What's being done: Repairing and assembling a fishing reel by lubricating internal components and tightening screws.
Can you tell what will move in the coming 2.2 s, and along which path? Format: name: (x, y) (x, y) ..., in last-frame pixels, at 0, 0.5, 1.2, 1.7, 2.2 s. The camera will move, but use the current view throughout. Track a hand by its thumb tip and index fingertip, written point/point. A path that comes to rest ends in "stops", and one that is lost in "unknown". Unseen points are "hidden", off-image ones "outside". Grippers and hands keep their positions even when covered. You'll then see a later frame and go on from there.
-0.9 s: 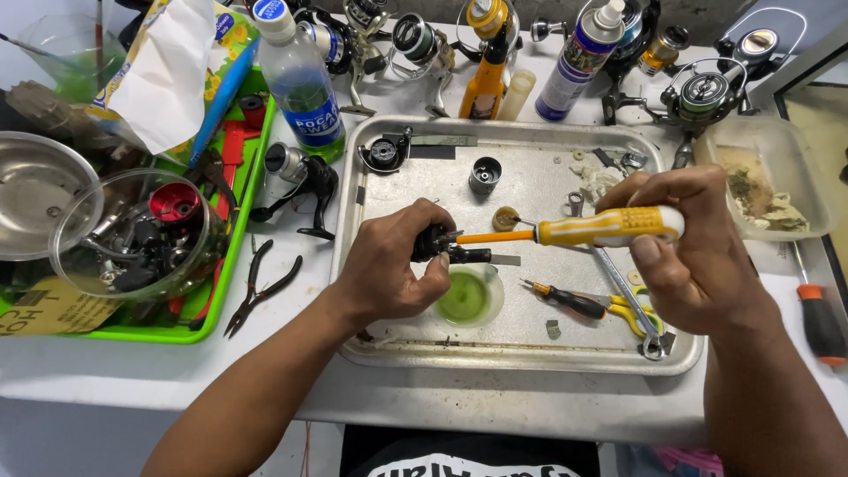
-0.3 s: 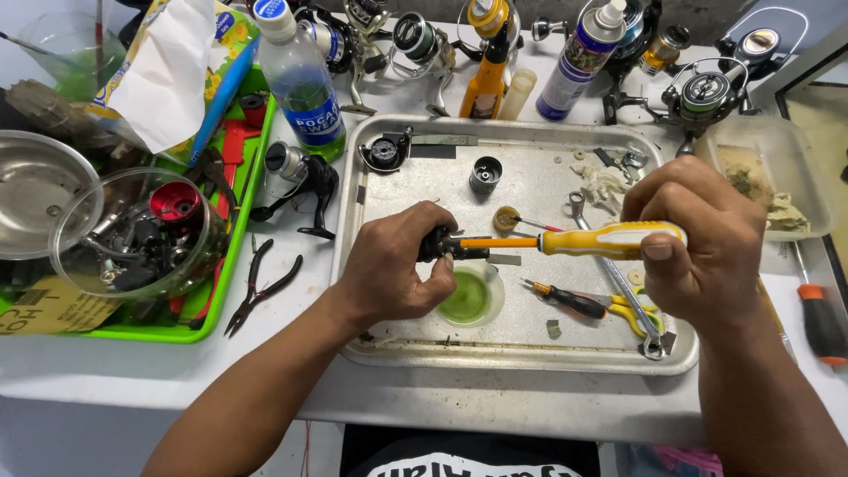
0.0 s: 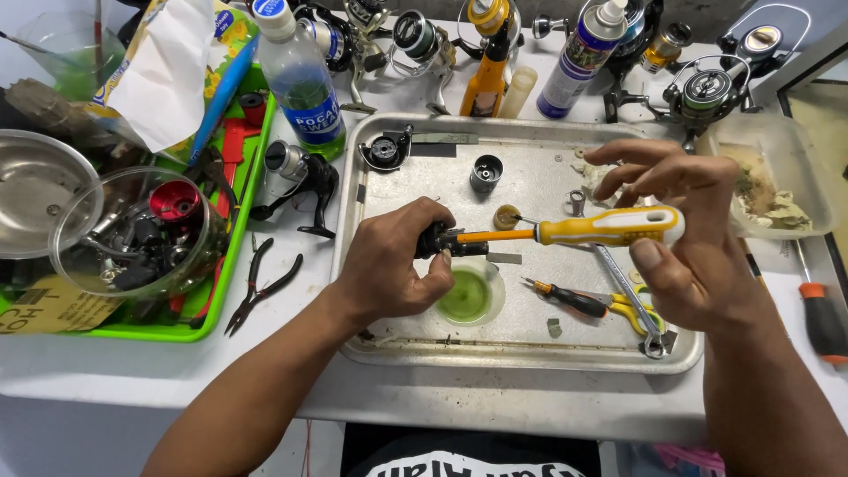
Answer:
yellow and white screwdriver: (570, 231) (573, 230) (573, 242) (572, 239) (612, 226)
right hand: (640, 235)/(654, 193) (643, 232)/(658, 198) (649, 250)/(644, 243) (647, 248)/(631, 240) (686, 229)/(689, 192)

